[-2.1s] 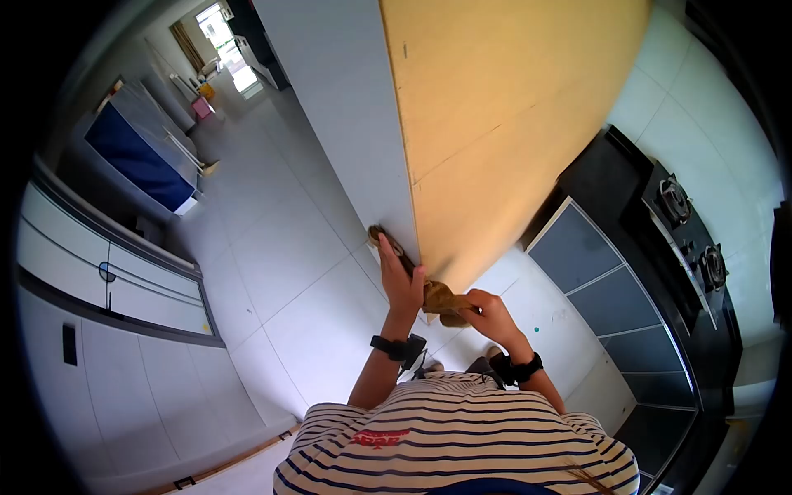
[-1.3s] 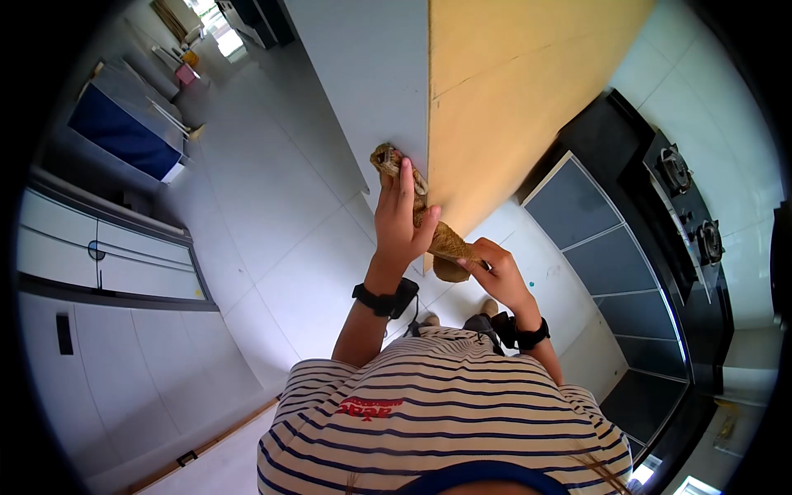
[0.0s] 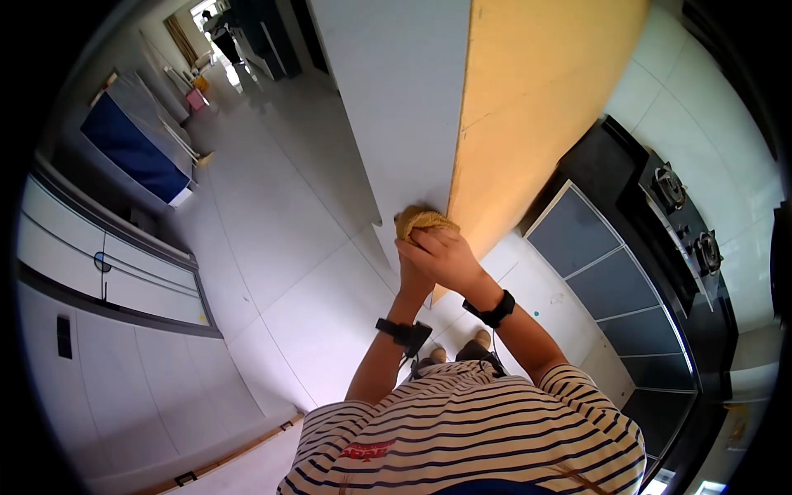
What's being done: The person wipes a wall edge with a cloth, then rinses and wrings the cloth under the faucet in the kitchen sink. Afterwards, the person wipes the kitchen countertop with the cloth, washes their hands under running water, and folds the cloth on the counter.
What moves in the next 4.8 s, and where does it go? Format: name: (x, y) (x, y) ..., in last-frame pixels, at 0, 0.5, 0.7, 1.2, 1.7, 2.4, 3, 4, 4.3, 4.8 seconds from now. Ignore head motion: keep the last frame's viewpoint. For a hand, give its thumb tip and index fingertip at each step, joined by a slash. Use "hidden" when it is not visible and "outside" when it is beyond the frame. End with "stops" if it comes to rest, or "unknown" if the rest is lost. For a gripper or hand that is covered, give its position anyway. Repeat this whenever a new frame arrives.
brown cloth: (423, 222) (455, 300) (448, 305) (467, 167) (452, 333) (495, 331) (557, 432) (602, 494) (628, 481) outside
left hand: (446, 248)/(432, 222) (431, 304)/(433, 298) (412, 289)/(416, 287) (466, 184)/(437, 129) (438, 327)/(445, 303) (490, 357)/(498, 333) (550, 417)/(554, 413) (623, 471)/(622, 468) (649, 466)/(646, 463) outside
right hand: (418, 253)/(402, 241) (470, 288)/(466, 263) (472, 296)/(472, 286) (507, 226)/(492, 220) (466, 316)/(459, 312) (499, 355)/(495, 347) (565, 447)/(574, 434) outside outside outside

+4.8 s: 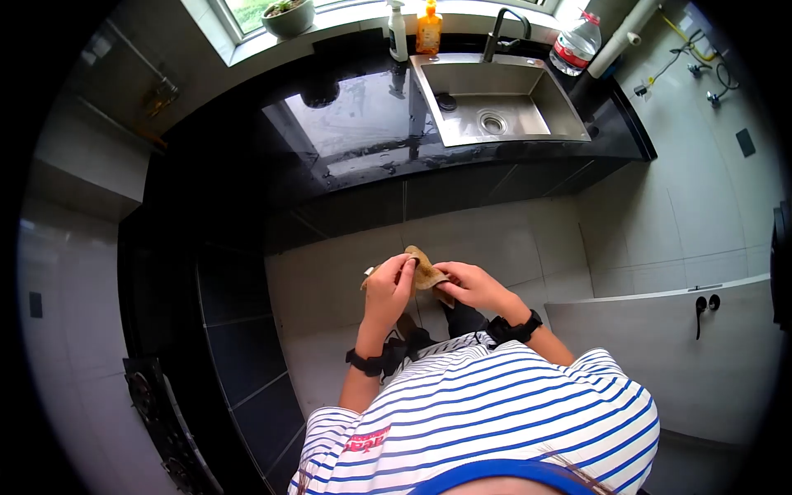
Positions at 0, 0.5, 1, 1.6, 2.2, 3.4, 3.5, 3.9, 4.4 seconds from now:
brown cloth: (422, 269) (550, 152) (497, 78) (512, 89) (527, 83) (516, 70) (514, 71) stops
left hand: (411, 261)/(410, 257) (539, 172)/(546, 133) (503, 91)/(504, 94) (521, 95)/(517, 102) (524, 72)/(521, 80) (517, 59)/(510, 56) (516, 61)/(505, 54) (506, 75)/(502, 71) (512, 86)/(498, 73)
right hand: (441, 286)/(434, 268) (539, 157)/(536, 145) (527, 82)/(517, 74) (516, 46)/(519, 47) (508, 48)/(507, 45) (516, 76)/(508, 60) (512, 72)/(506, 65) (522, 73)/(513, 64) (523, 72)/(515, 62)

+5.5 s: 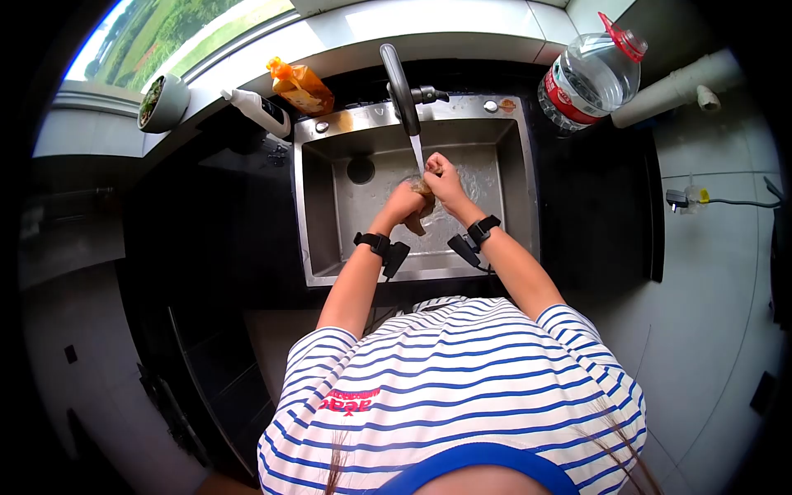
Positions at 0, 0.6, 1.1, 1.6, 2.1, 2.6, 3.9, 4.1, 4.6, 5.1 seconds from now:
brown cloth: (421, 200) (415, 165) (424, 172) (407, 198) (392, 239) (382, 212) (377, 263) (380, 241) (424, 273) (477, 301)
left hand: (419, 204)/(420, 202) (427, 178)/(426, 169) (413, 191)/(409, 168) (414, 205)/(407, 192) (406, 238)/(407, 228) (360, 191)/(380, 188) (386, 229)/(383, 242) (373, 221)/(385, 229) (422, 275)/(425, 262) (464, 311)/(477, 297)
right hand: (423, 175)/(431, 171) (438, 110)/(450, 85) (442, 142)/(450, 140) (406, 176)/(416, 170) (381, 202)/(383, 202) (379, 188)/(397, 183) (359, 250)/(359, 246) (379, 247)/(381, 231) (436, 288)/(449, 272) (497, 297)/(501, 291)

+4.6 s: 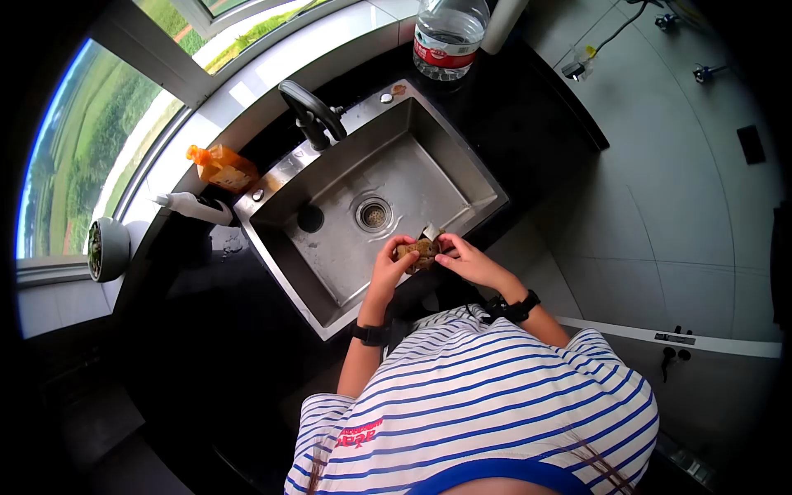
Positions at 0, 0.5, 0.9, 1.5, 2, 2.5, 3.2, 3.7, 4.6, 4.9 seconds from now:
brown cloth: (418, 252) (476, 247) (542, 222) (611, 229) (620, 192) (660, 194) (635, 140) (537, 132) (510, 138) (511, 139)
left hand: (417, 254)/(413, 243) (472, 260)/(475, 240) (519, 243)/(525, 218) (582, 221)/(582, 215) (585, 159)/(586, 154) (619, 201)/(630, 172) (574, 119)/(585, 106) (536, 176)/(534, 149) (534, 179)/(518, 145) (533, 178)/(518, 145)
right hand: (436, 257)/(438, 240) (491, 234)/(490, 229) (563, 218)/(562, 210) (637, 231)/(641, 222) (655, 187)/(658, 179) (658, 185)/(662, 175) (666, 145)/(670, 137) (575, 131)/(572, 108) (512, 9)/(511, 6) (524, 21)/(522, 16)

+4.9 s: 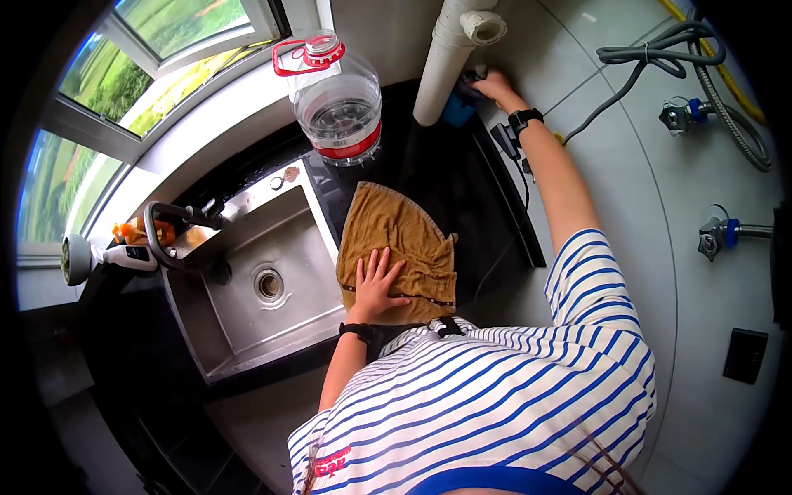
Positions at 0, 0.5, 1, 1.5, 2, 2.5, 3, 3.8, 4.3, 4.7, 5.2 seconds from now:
brown cloth: (396, 251) (395, 253) (394, 254) (402, 238) (405, 180) (396, 225) (359, 315) (250, 388) (218, 391) (191, 395) (170, 400)
right hand: (471, 84)/(476, 75) (465, 93)/(477, 80) (402, 287)/(408, 258) (408, 248)/(416, 215) (405, 184)/(415, 157) (409, 242)/(409, 205) (369, 334)/(356, 308) (267, 393)/(245, 383) (235, 404)/(215, 394) (211, 411)/(193, 408) (186, 416)/(171, 413)

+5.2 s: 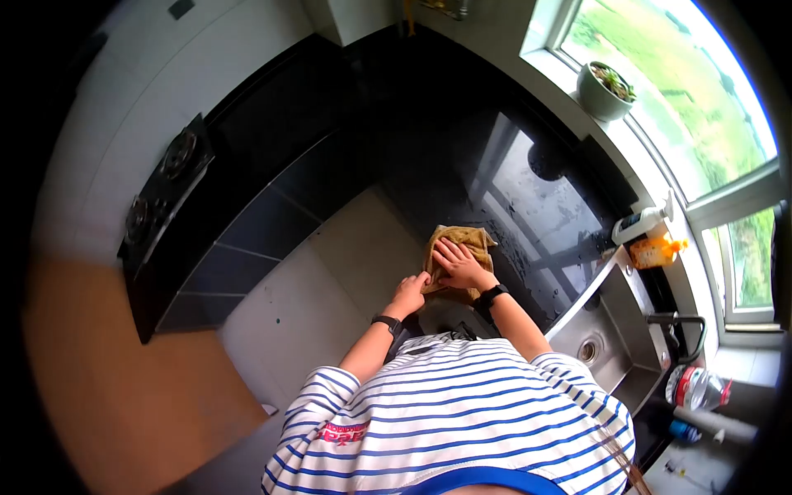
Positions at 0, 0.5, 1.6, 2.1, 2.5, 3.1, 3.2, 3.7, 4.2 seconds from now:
brown cloth: (459, 254) (488, 274) (511, 267) stops
left hand: (416, 292)/(425, 282) (442, 284)/(451, 287) (481, 284)/(501, 263) (510, 263)/(507, 252) stops
right hand: (442, 283)/(433, 250) (466, 298)/(470, 272) (548, 282)/(559, 276) (690, 259)/(673, 251) (689, 240)/(679, 248) stops

